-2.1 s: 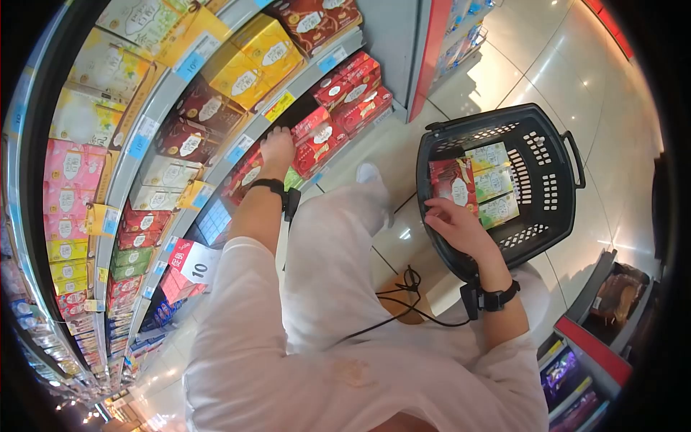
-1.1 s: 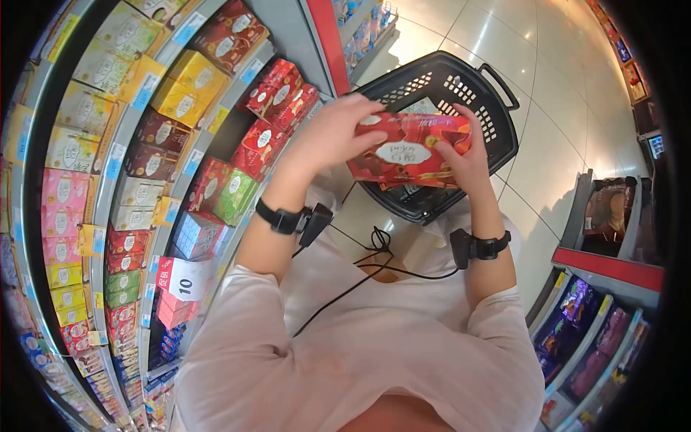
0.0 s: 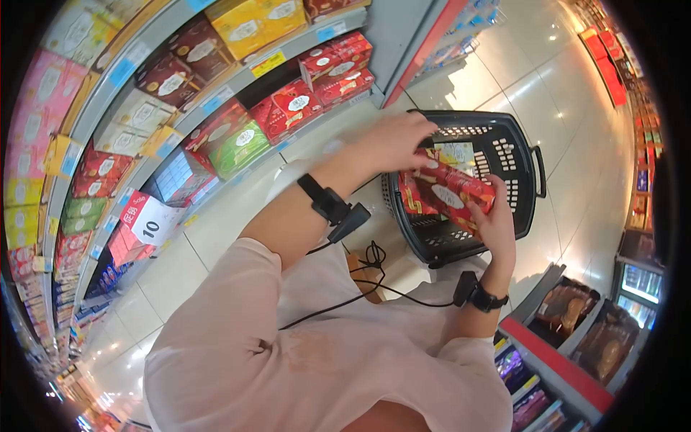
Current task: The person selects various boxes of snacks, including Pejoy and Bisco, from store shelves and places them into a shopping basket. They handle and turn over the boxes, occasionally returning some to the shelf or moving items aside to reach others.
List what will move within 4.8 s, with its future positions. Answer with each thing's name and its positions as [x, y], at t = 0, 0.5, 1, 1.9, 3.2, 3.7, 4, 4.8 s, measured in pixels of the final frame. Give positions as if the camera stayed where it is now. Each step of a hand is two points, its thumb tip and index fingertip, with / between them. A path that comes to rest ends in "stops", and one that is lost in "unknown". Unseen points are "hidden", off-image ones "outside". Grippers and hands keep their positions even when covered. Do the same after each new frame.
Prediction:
red snack box with pink corner: [453, 190] [396, 136] [290, 99] [286, 83] [276, 89] stops
dark red Pejoy box: [336, 57] [336, 57] [336, 57] [336, 57] [336, 57] [352, 65] [346, 83] [460, 202]
left hand: [426, 159]/[433, 131] [371, 135]/[374, 112] [281, 115]/[268, 99] [278, 94]/[266, 82] [320, 84]/[321, 61] [329, 83]/[328, 67] [337, 62]/[327, 36] [455, 158]/[443, 128]
right hand: [473, 202]/[488, 178] [467, 202]/[501, 159] [428, 211]/[431, 189] [401, 206]/[397, 196] [404, 206]/[400, 194] [416, 205]/[412, 196] [439, 192]/[438, 181] [493, 206]/[492, 197]

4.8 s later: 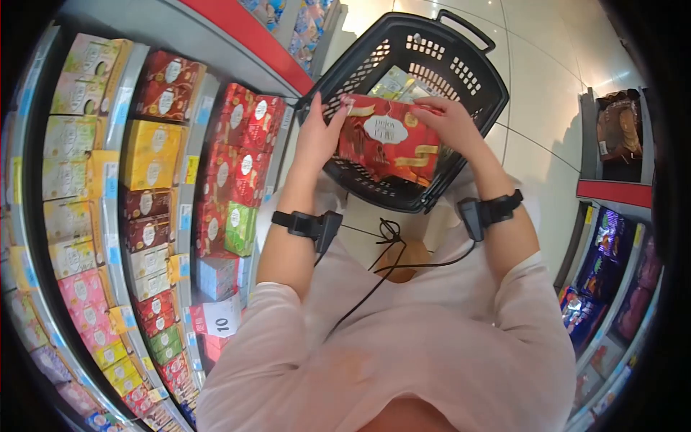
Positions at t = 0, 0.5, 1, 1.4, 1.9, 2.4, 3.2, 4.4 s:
dark red Pejoy box: [389, 138] [366, 138] [367, 140] [361, 139] [349, 184] stops
pale yellow Pejoy box: hidden hidden hidden hidden [63, 284] [64, 282] [73, 256] [404, 110]
left hand: [342, 111]/[318, 97] [351, 144]/[336, 126] [324, 139]/[305, 123] [279, 169]/[267, 150] [158, 255]/[141, 241] [76, 289]/[61, 286] [59, 266]/[48, 262] [318, 128]/[302, 110]
right hand: [416, 114]/[416, 103] [387, 142]/[397, 138] [380, 155]/[399, 135] [363, 176]/[376, 159] [362, 208]/[356, 185] [359, 237]/[346, 211] [363, 251]/[359, 236] [399, 117]/[405, 117]

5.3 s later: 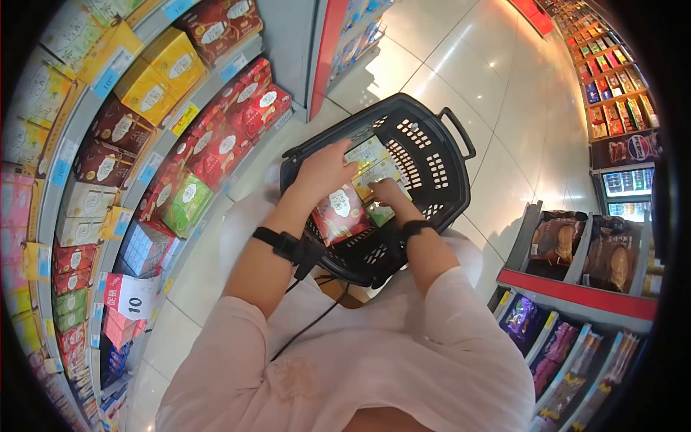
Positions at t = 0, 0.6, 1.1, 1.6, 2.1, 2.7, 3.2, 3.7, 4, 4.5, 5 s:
pink Pejoy box: hidden hidden hidden hidden hidden [385, 180] [400, 200] [395, 197] [389, 205] stops
left hand: [355, 167]/[349, 145] [171, 179]/[159, 163] unknown
right hand: [369, 185]/[373, 194] [331, 267]/[328, 261] [327, 295]/[324, 289] [334, 292]/[332, 286] [328, 287]/[328, 281] [382, 209]/[390, 186] [393, 203]/[392, 207] [373, 207]/[378, 206] [351, 223]/[351, 220] [323, 298]/[323, 296] [324, 294]/[333, 291]

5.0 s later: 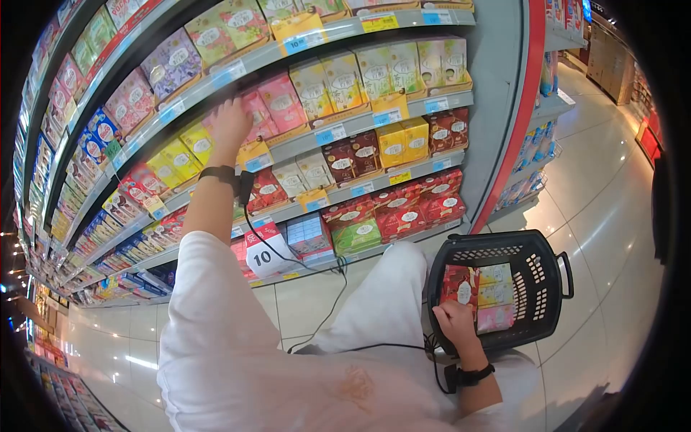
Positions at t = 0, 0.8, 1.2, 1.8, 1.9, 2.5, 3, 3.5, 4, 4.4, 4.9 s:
pink Pejoy box: [229, 126] [383, 186] [480, 271] [497, 287] [499, 286] [495, 272] stops
pink Pejoy box: hidden [226, 131] [226, 131] [226, 131] [226, 131] [226, 131] [226, 131] [222, 132] [223, 125] [371, 216] [505, 286]
left hand: [247, 112]/[238, 95] [386, 173]/[386, 141] [485, 245]/[486, 234] [464, 281]/[462, 272] [458, 284]/[457, 278] [454, 283]/[452, 274] [382, 219]/[381, 204] [216, 127]/[210, 112] [211, 119]/[206, 109] [362, 201]/[370, 175] [480, 277]/[480, 254]
right hand: [435, 309]/[440, 313] [447, 300]/[453, 285] [481, 296]/[490, 285] [497, 290]/[497, 290] [497, 290]/[498, 290] [479, 278]/[474, 280] [400, 317]/[403, 316] [399, 325]/[401, 324] [398, 325]/[399, 323] [420, 311]/[430, 292] [496, 300]/[501, 300]

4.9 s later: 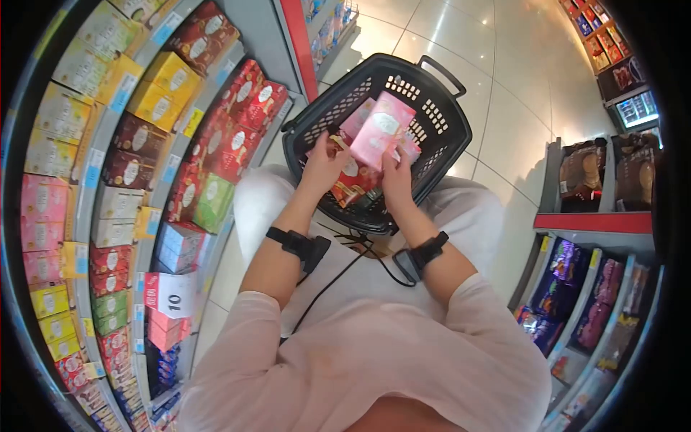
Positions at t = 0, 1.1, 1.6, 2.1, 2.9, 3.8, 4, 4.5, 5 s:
bright yellow snack box: [44, 324] [44, 324] [44, 324] [46, 315] [30, 328] [326, 150] [331, 144] [334, 139] [338, 141]
left hand: [346, 147]/[327, 123] [336, 167]/[334, 158] [99, 243]/[89, 238] [35, 289]/[34, 308] unknown
right hand: [385, 154]/[390, 146] [349, 152]/[350, 151] [295, 283]/[295, 280] [285, 296]/[290, 289] [291, 273]/[294, 268] [354, 195]/[364, 144] [354, 191]/[368, 139] [363, 173]/[375, 130] [371, 175]/[377, 129]

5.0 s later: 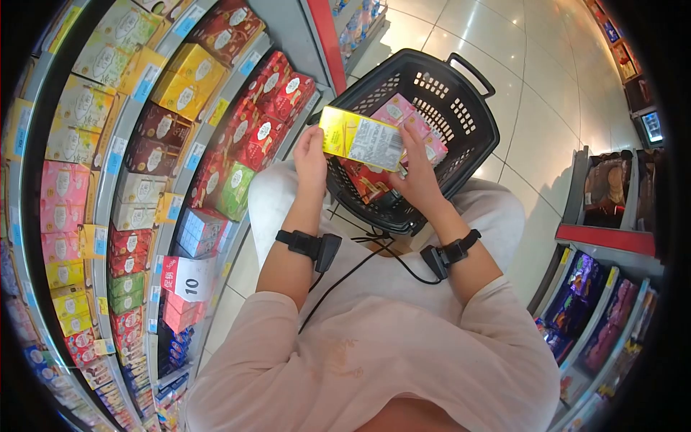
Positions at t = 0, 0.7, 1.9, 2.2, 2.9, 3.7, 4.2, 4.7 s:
bright yellow snack box: [362, 138] [356, 145] [371, 162] [378, 155] [402, 144] [427, 150] [428, 148] [404, 188]
left hand: [318, 130]/[324, 128] [306, 130]/[314, 126] [334, 131]/[345, 138] [342, 136]/[354, 167] [356, 152]/[347, 145] [362, 175]/[355, 162] [362, 176]/[356, 164] [328, 188]/[327, 177]
right hand: [394, 173]/[402, 128] [378, 183]/[382, 153] [402, 154]/[380, 140] [414, 143]/[381, 150] [412, 143]/[411, 142] [415, 158]/[419, 155] [402, 162]/[412, 164] [324, 196]/[314, 183]

